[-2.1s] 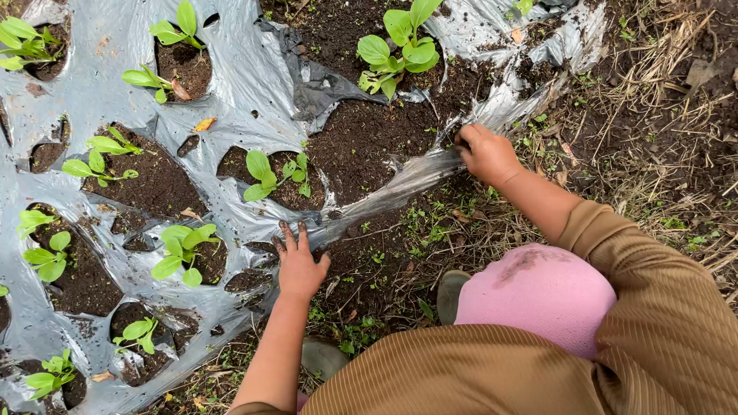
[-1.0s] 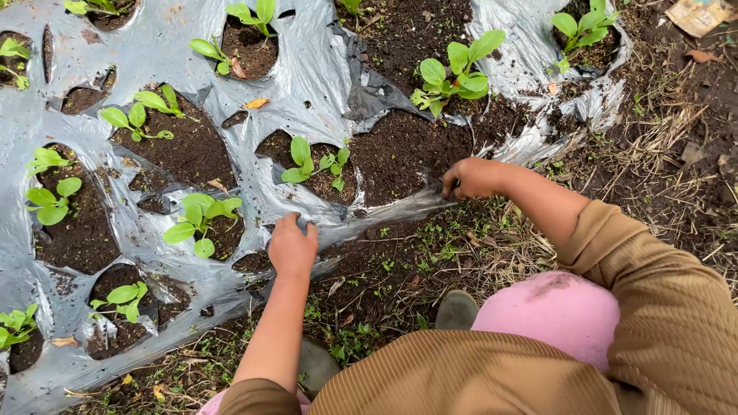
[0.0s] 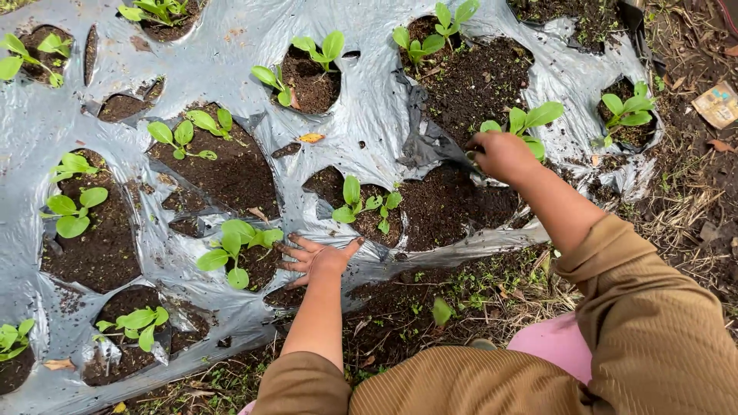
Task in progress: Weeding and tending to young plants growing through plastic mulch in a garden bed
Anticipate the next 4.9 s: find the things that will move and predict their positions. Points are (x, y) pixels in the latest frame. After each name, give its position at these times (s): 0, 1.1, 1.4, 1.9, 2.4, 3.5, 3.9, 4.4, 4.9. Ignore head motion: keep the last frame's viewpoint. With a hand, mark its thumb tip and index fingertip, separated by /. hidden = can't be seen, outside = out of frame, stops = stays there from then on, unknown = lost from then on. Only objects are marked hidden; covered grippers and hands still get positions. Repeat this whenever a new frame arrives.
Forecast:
left hand: (363, 235)/(291, 236) (363, 242)/(287, 237) (365, 247)/(290, 241) stops
right hand: (475, 154)/(471, 148) (460, 78)/(453, 74) (443, 87)/(442, 71) (463, 61)/(458, 57) (437, 81)/(442, 71) (487, 96)/(484, 75) (512, 90)/(513, 79) (519, 65)/(514, 60) (501, 87)/(495, 82)

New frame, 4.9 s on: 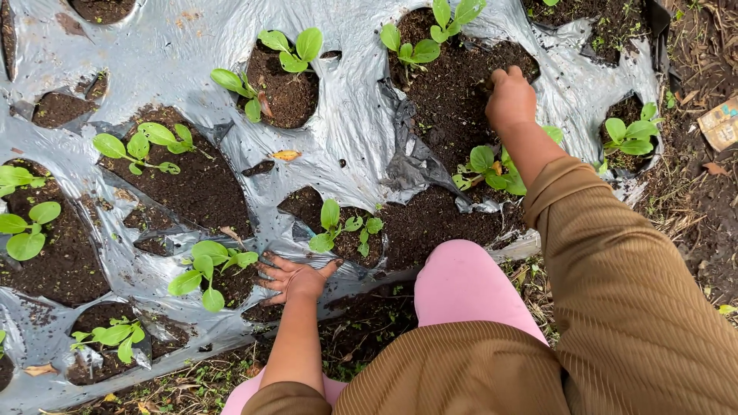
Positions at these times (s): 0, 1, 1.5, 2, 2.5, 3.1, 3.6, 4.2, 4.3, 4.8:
left hand: (342, 263)/(263, 257) (342, 262)/(265, 260) (331, 268)/(257, 263) (329, 269)/(256, 264) (333, 271)/(256, 266) (340, 270)/(262, 265) (348, 267)/(275, 265) (346, 265)/(277, 255) (347, 263)/(280, 254) (341, 269)/(273, 256)
right hand: (502, 96)/(496, 88) (488, 160)/(477, 162) (594, 57)/(588, 40) (603, 46)/(601, 40) (579, 14)/(578, 2) (560, 20)/(557, 11) (500, 45)/(500, 39) (317, 102)/(310, 86) (309, 106)/(303, 92) (357, 272)/(347, 263)

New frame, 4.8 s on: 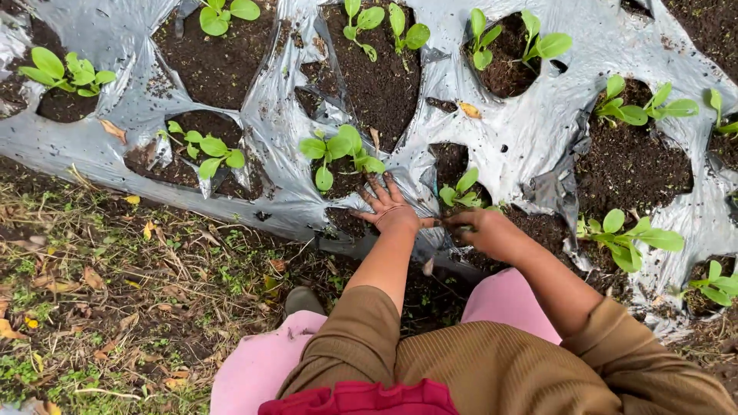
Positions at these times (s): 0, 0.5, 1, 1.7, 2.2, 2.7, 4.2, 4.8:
left hand: (437, 225)/(385, 176) (350, 208)/(348, 197) (307, 182)/(317, 184) (356, 180)/(359, 180) (345, 151)/(333, 138) (372, 243)/(362, 241) (450, 207)/(452, 205) (414, 222)/(415, 220)
right hand: (463, 233)/(452, 222) (514, 247)/(512, 208) (512, 250)/(506, 209) (511, 251)/(501, 207) (507, 249)/(509, 208) stops

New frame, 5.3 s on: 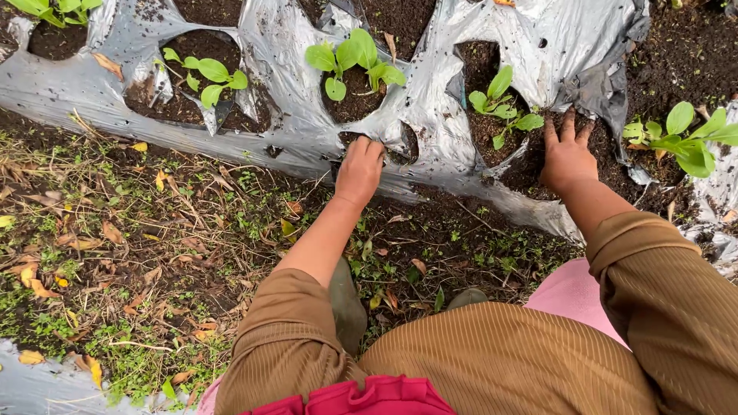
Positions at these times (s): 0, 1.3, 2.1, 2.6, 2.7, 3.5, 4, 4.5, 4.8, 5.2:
left hand: (380, 158)/(380, 154) (354, 148)/(353, 145) (348, 162)/(341, 157) (349, 147)/(345, 143) (354, 141)/(352, 142) (389, 155)/(387, 149) (358, 146)/(352, 134) (372, 155)/(366, 143) (331, 138)/(332, 131) (336, 122)/(337, 113)

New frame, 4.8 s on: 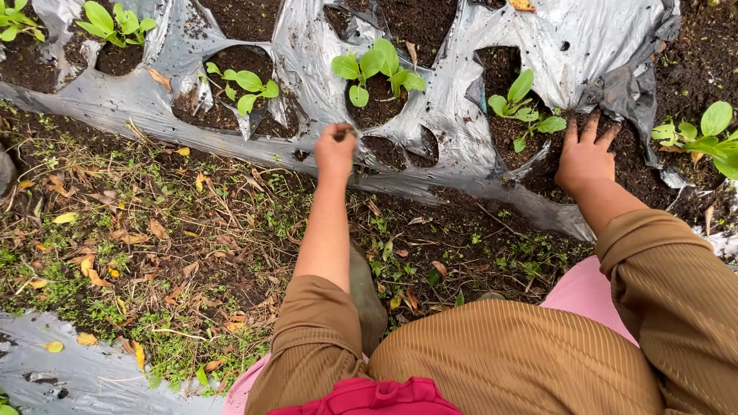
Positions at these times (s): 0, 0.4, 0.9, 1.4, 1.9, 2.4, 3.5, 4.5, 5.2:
bunch of green weeds and dry leaves: hidden hidden hidden hidden hidden (285, 194) (300, 204) (303, 160) (367, 214)
left hand: (354, 139)/(355, 133) (358, 125)/(360, 116) (311, 115)/(308, 108) (276, 127)/(275, 122) (371, 172)/(357, 191) (335, 215)/(297, 197) (312, 223)/(282, 200) (295, 184)/(293, 179) (349, 231)/(356, 206)
right hand: (569, 171)/(574, 119) (570, 168)/(574, 116) (567, 169)/(574, 118) (561, 170)/(573, 117) (560, 172)/(574, 119) (553, 172)/(574, 112) (555, 171)/(579, 113) (559, 160)/(582, 113) (550, 157)/(579, 113)

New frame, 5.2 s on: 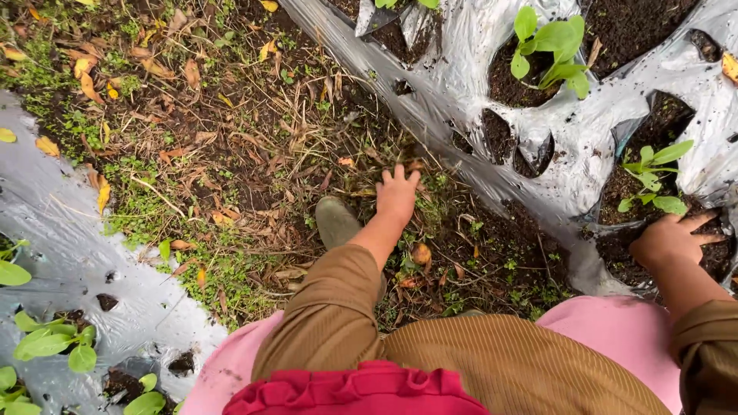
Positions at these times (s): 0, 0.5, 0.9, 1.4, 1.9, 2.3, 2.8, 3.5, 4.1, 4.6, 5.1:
bunch of green weeds and dry leaves: (420, 191) (468, 254) (398, 237) (448, 256) (456, 246) (463, 244) (463, 245) (449, 235) (439, 224) (412, 213) (399, 263)
clump of weeds with dark soil: hidden hidden hidden hidden (562, 311) (538, 304) (510, 298) hidden hidden hidden hidden
left hand: (394, 199)/(414, 177) (446, 268)/(450, 245) (392, 249)/(379, 206) (427, 267)/(436, 236) (440, 270)/(434, 231) (448, 272)/(437, 229) (446, 275)/(434, 231) (439, 267)/(422, 225) (431, 255)/(412, 218) (404, 241)/(383, 210) (413, 328)/(399, 291)
right hand: (629, 240)/(683, 216) (625, 250)/(683, 213) (636, 255)/(687, 217) (441, 270)/(458, 258) (523, 306)/(552, 311) (548, 322)/(557, 316) (514, 312)/(517, 310) (478, 289)/(512, 263) (452, 303)/(468, 283) (428, 288)/(425, 285) (414, 278)/(421, 280)

